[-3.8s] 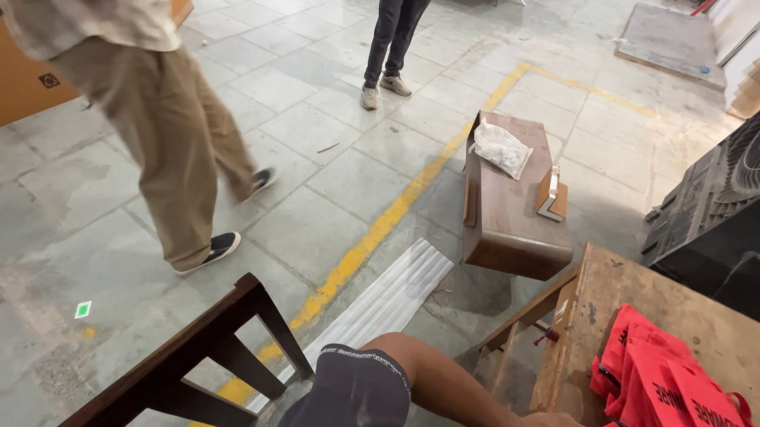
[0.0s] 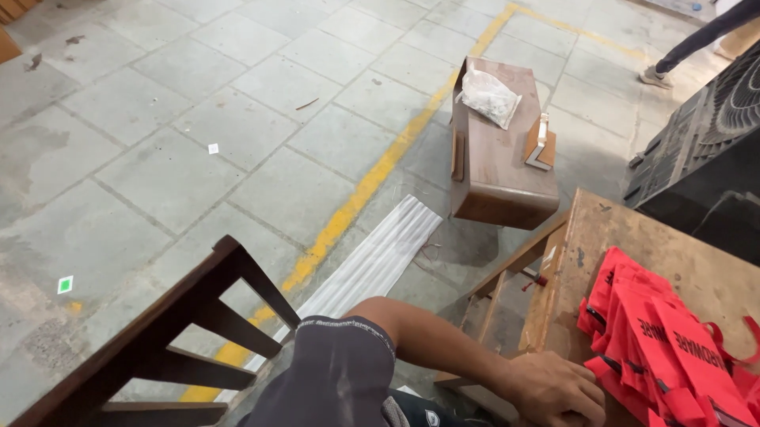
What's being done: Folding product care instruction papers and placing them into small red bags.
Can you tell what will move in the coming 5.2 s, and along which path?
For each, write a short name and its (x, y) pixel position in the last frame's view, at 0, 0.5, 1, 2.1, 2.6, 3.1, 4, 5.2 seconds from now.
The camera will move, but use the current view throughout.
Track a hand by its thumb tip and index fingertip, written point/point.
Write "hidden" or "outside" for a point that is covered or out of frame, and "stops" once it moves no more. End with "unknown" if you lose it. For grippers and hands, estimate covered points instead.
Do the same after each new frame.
left hand: (580, 426)/outside outside outside outside outside outside outside outside

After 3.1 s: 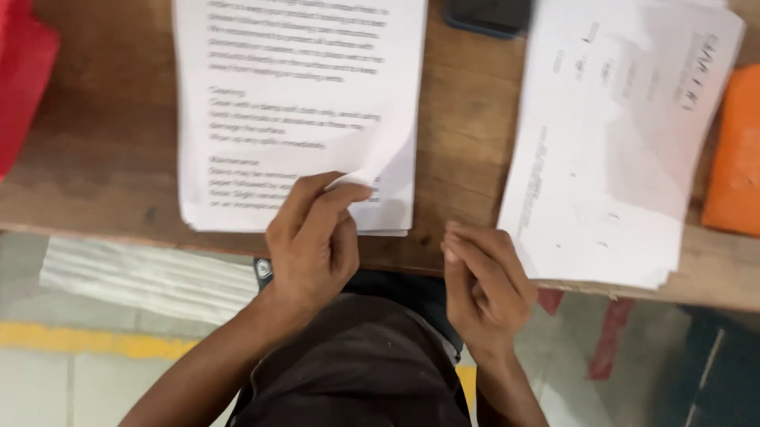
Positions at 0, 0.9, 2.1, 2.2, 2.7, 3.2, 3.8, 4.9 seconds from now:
wood care instruction sheet: (299, 107) (281, 91) (296, 101) (270, 114) (239, 136) (365, 78) (203, 13) outside
desk assembly diagram sheet: (612, 142) (568, 115) (416, 87) (351, 129) (232, 148) (142, 317) (283, 378) (628, 219)
left hand: (340, 204)/(360, 189) (351, 203)/(362, 181) (338, 270)/(348, 252) (336, 278)/(347, 265) (326, 288)/(331, 280) (280, 283)/(266, 271) (326, 414)/(357, 379) (489, 189)/(461, 125)
right hand: (458, 239)/(457, 234) (483, 217)/(520, 205) (386, 156)/(384, 79) (332, 160)/(314, 62) (312, 185)/(313, 96) (413, 319)/(486, 230) (414, 329)/(471, 291) (692, 248)/(732, 219)

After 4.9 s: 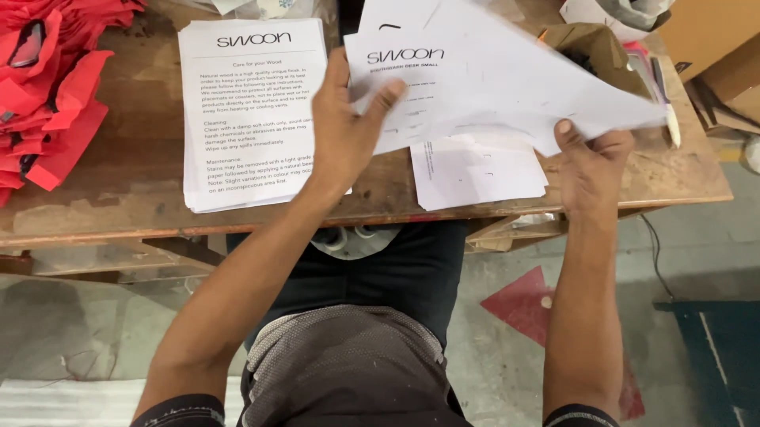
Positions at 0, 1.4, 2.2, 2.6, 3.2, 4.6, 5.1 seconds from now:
wood care instruction sheet: (398, 18) hidden hidden (489, 90) (437, 120) (430, 128) (433, 136)
desk assembly diagram sheet: (487, 83) (490, 85) (482, 91) (444, 132) hidden hidden hidden
left hand: (405, 89)/(379, 60) (403, 92)/(378, 66) (383, 89)/(393, 91) (392, 116)/(403, 118) (400, 117)/(407, 117) (394, 125)/(372, 90) (401, 141)/(398, 112)
right hand: (557, 122)/(570, 99) (528, 129)/(553, 100) (579, 127)/(575, 122) (506, 146)/(506, 125) (475, 184)/(439, 148) (446, 158)/(453, 114) (431, 133)/(443, 91)

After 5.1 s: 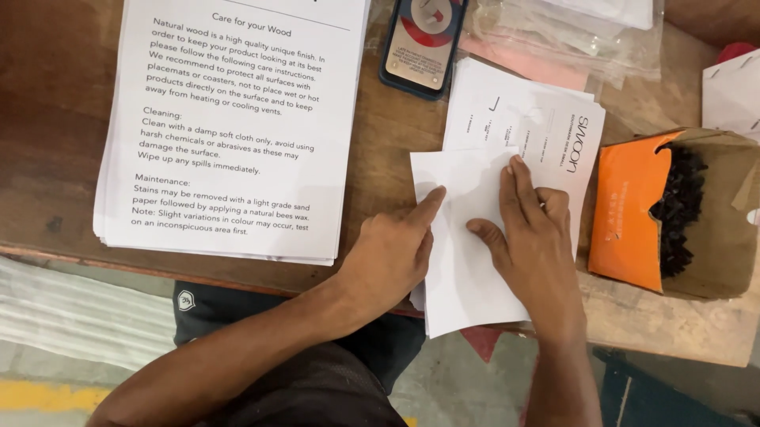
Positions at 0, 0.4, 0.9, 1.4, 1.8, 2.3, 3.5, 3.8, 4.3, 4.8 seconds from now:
wood care instruction sheet: (469, 237) (465, 237) (465, 241) (469, 246) (579, 204) (510, 175) (486, 175) (487, 173) (486, 177) (484, 187)
left hand: (427, 231)/(438, 189) (427, 231)/(435, 187) (424, 232)/(433, 190) (422, 233)/(441, 187) (471, 258)/(527, 198) (471, 313)/(481, 249) (434, 283)/(450, 253) (441, 279)/(453, 252) (451, 280)/(466, 244) (455, 264)/(464, 256)
right hand: (468, 226)/(505, 175) (476, 209)/(508, 163) (495, 252)/(510, 219) (556, 334)/(563, 316) (580, 268)/(574, 261) (537, 229)/(531, 234) (492, 249)/(475, 215) (485, 256)/(468, 217) (485, 253)/(473, 213) (528, 274)/(528, 251)

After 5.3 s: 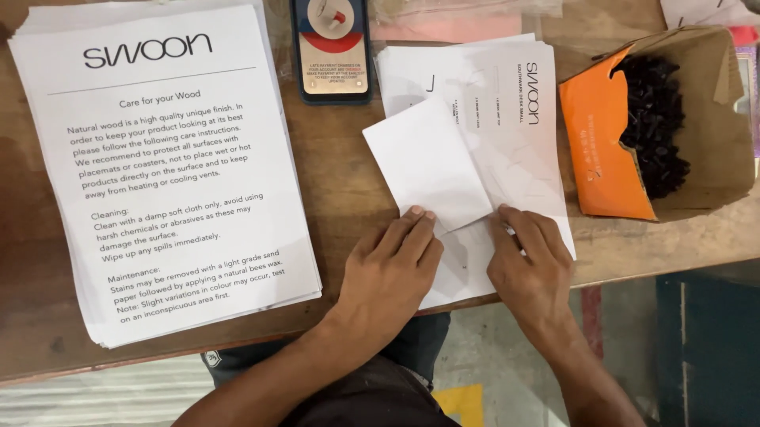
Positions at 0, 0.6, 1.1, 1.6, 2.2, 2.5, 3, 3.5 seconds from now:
wood care instruction sheet: (427, 166) (425, 162) (425, 163) (423, 164) (423, 166) (429, 171) (432, 174) (409, 326)
left hand: (420, 255)/(426, 242) (421, 254)/(425, 245) (419, 252)/(423, 239) (419, 256)/(424, 238) (419, 260)/(424, 243) (426, 268)/(428, 243) (428, 280)/(435, 249) (310, 399)/(300, 381)
right hand: (515, 236)/(495, 216) (502, 237)/(476, 204) (512, 236)/(488, 205) (511, 212)/(469, 156) (536, 260)/(503, 201) (485, 215)/(497, 173) (491, 201)/(505, 192) (480, 259)/(490, 243)

